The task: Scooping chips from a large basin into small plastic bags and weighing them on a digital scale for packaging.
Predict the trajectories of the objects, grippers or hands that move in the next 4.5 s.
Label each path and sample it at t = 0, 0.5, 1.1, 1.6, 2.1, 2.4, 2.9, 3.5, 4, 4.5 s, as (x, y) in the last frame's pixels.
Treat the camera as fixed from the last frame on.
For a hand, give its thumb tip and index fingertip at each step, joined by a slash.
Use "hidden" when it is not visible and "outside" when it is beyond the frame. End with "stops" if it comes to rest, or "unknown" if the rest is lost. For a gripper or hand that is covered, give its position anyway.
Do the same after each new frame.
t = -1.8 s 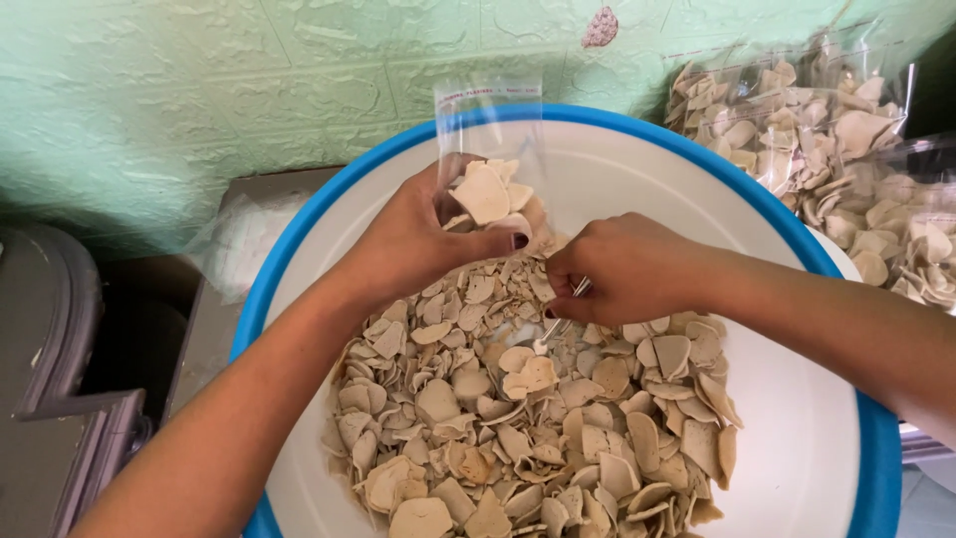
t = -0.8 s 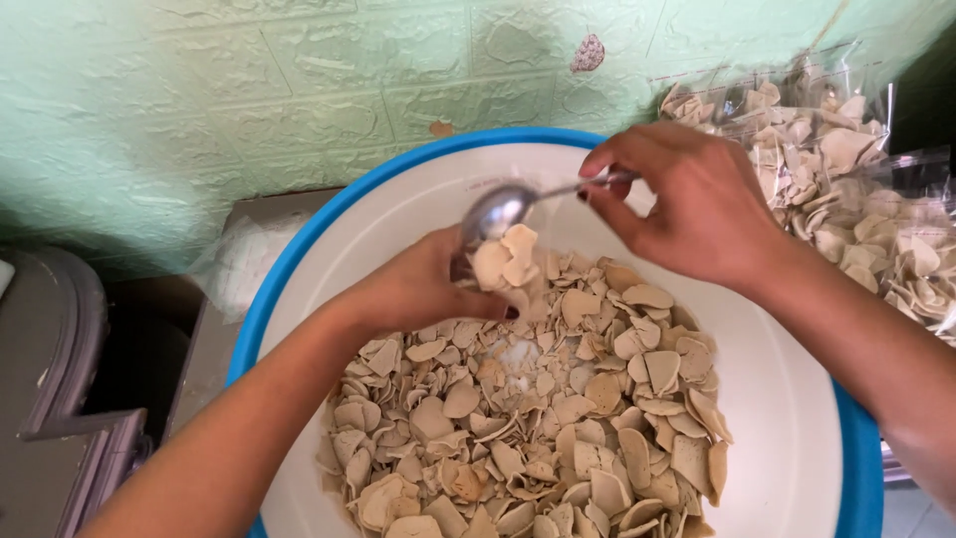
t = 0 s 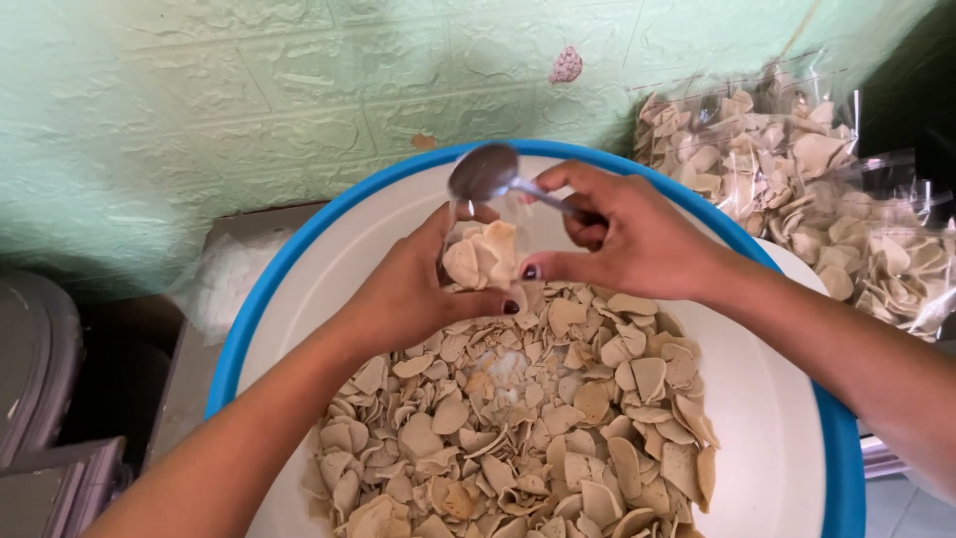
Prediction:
metal spoon: (515, 182) (515, 200) (524, 182) (955, 23) (858, 202) (803, 216) (839, 205) (830, 217) (870, 186) (754, 64)
small clear plastic bag of chips: (482, 251) (486, 253) (493, 244) (796, 109) (773, 260) (764, 280) (758, 282) (758, 282) (789, 243) (624, 185)
left hand: (512, 308)/(496, 230) (511, 303)/(507, 234) (498, 307)/(480, 217) (468, 277)/(462, 209) (458, 274)/(456, 214) (452, 272)/(452, 217) (449, 272)/(447, 216) (448, 271)/(445, 216) (456, 275)/(451, 211) (473, 283)/(474, 211)
right hand: (534, 272)/(525, 206) (533, 288)/(506, 206) (537, 218)/(555, 233) (913, 51)/(932, 114) (834, 241)/(815, 261) (795, 251)/(808, 281) (831, 242)/(819, 247) (834, 253)/(817, 263) (832, 228)/(819, 233) (676, 125)/(683, 127)

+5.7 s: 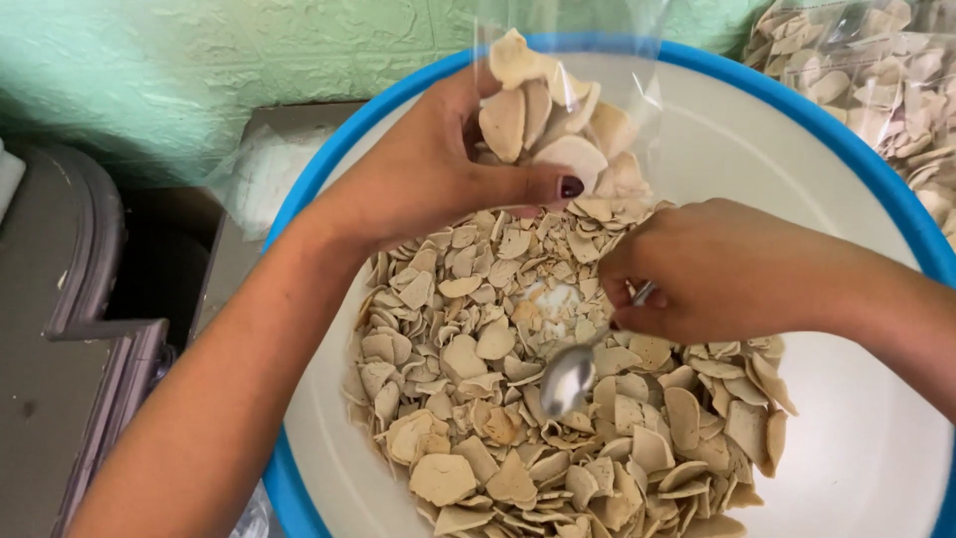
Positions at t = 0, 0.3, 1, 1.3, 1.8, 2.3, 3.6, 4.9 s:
metal spoon: (592, 347) (655, 422) (604, 360) (620, 233) (680, 248) (648, 260) (607, 278) outside
small clear plastic bag of chips: (556, 112) (548, 103) (554, 105) (531, 81) (524, 77) (531, 82) (549, 99) (548, 82)
left hand: (573, 190)/(571, 107) (569, 172)/(557, 107) (568, 178)/(560, 109) (560, 159)/(539, 88) (544, 168)/(533, 85) (544, 176)/(538, 88) (554, 199)/(552, 111) (546, 200)/(549, 60)
right hand: (622, 312)/(644, 324) (667, 456)/(693, 458) (638, 310)/(668, 323) (666, 216)/(695, 215) (787, 205)/(780, 230) (721, 211)/(734, 227) (621, 252)/(649, 268) outside/(798, 23)

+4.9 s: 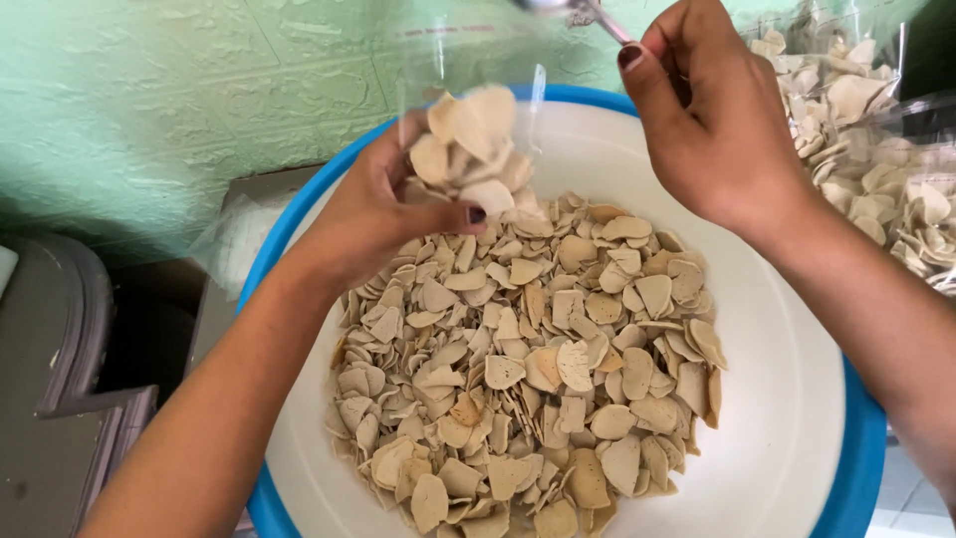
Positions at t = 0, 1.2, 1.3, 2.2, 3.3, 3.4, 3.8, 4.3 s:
metal spoon: (589, 9) outside (662, 1) (809, 155) (945, 111) (897, 136) (903, 93) outside
small clear plastic bag of chips: (469, 134) (550, 131) (615, 64) (794, 235) (796, 233) (796, 233) (816, 203) (693, 72)
left hand: (477, 231)/(469, 117) (483, 242)/(489, 142) (480, 228)/(484, 144) (440, 214)/(454, 161) (438, 217)/(455, 169) (440, 216)/(457, 168) (448, 208)/(422, 103) (503, 220)/(481, 126)
right hand: (637, 53)/(650, 71) (602, 80)/(579, 68) outside (822, 188)/(812, 208) (927, 171)/(917, 182) (883, 181)/(878, 190) (859, 187)/(851, 184) outside/(806, 24)

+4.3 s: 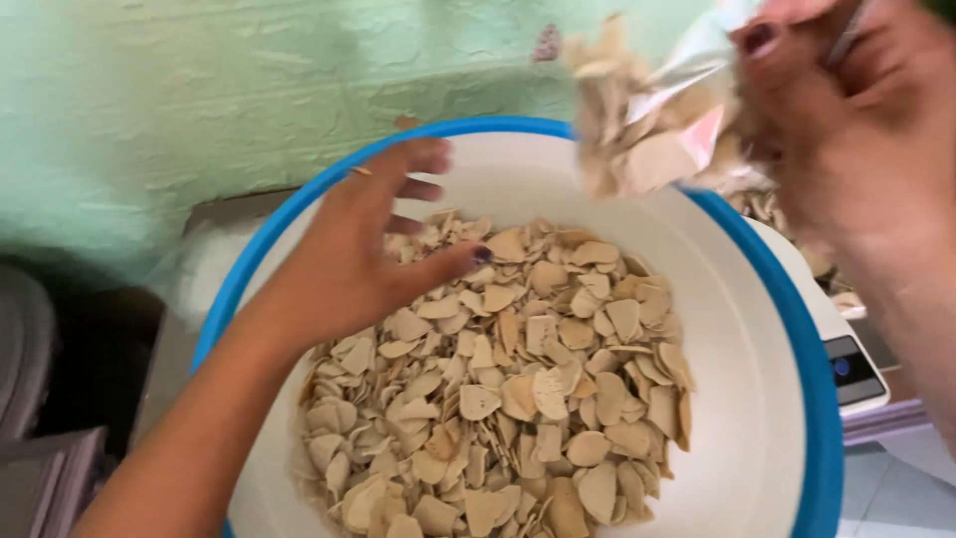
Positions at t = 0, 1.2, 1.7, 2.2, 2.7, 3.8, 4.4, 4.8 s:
metal spoon: (848, 33) (569, 327) (537, 401) (531, 351) (530, 179) (527, 82) (539, 59) (659, 137)
small clear plastic bag of chips: (654, 117) (421, 162) (417, 168) (433, 191) (447, 237) (443, 180) (495, 169) (846, 95)
left hand: (477, 254)/(453, 161) (452, 229)/(425, 161) (451, 229)/(425, 160) (446, 264)/(438, 179) (444, 307)/(447, 253) (463, 254)/(441, 171) (451, 272)/(449, 163) (429, 255)/(428, 178)
right hand: (753, 32)/(754, 75) (608, 267)/(615, 299) (556, 351)/(563, 363) (532, 302)/(550, 322) (562, 167)/(593, 155) (535, 153)/(523, 142) (536, 165)/(526, 157) outside

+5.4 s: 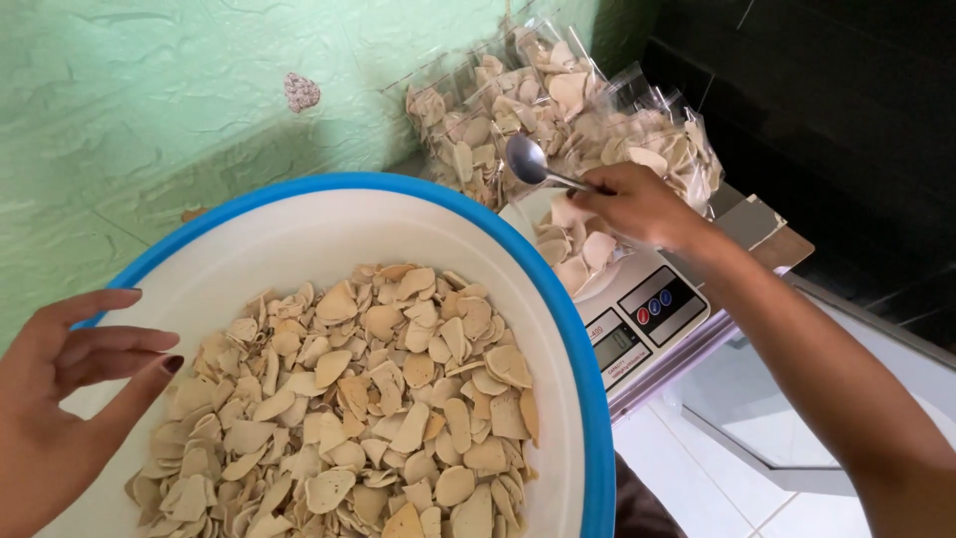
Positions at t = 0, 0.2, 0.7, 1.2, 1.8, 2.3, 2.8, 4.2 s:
metal spoon: (548, 173) (540, 178) (553, 170) (580, 136) (565, 152) (628, 25) (549, 63) (325, 250)
small clear plastic bag of chips: (577, 242) (573, 240) (579, 242) (579, 242) (583, 246) (584, 115) (531, 116) hidden
left hand: (167, 365)/(130, 298) (163, 363)/(131, 297) (154, 361)/(119, 298) (153, 359)/(115, 299) (159, 361)/(123, 304) (154, 361)/(114, 303) (161, 363)/(131, 305) outside
right hand: (575, 196)/(577, 213) (572, 195)/(573, 206) (579, 185)/(583, 194) (595, 159)/(607, 188) (564, 210)/(566, 216) (623, 71)/(610, 83) (557, 108)/(556, 123) (349, 230)/(384, 221)

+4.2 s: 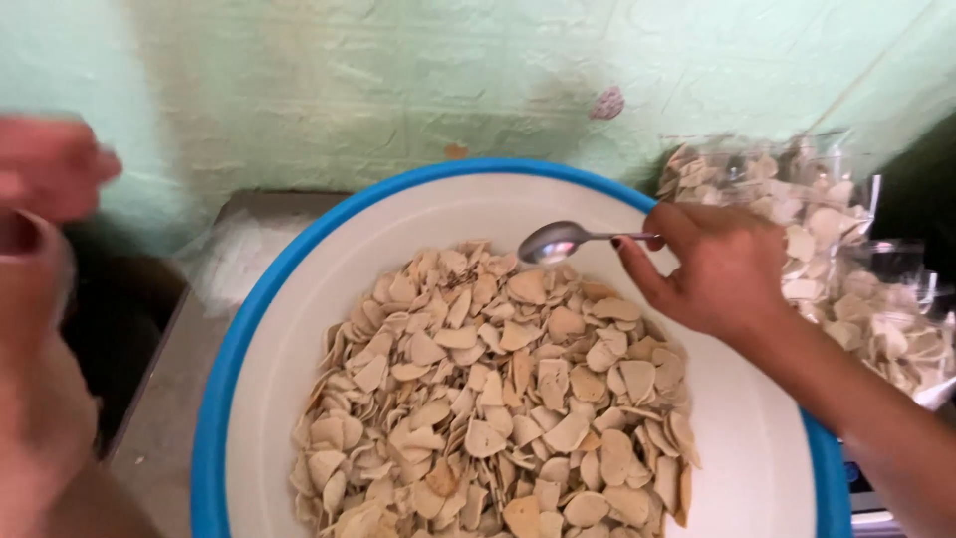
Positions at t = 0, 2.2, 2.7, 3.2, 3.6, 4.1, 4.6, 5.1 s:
metal spoon: (586, 238) (590, 241) (588, 240) (586, 236) (587, 231) (579, 206) (519, 164) (529, 220)
empty clear plastic bag: hidden hidden hidden (191, 333) (576, 300) (542, 319) (540, 306) (529, 282)
right hand: (626, 235)/(646, 242) (630, 245)/(659, 257) (626, 241)/(654, 256) (623, 238)/(648, 247) (626, 236)/(650, 247) (621, 219)/(649, 233) (542, 256)/(556, 233) (558, 238)/(561, 239)

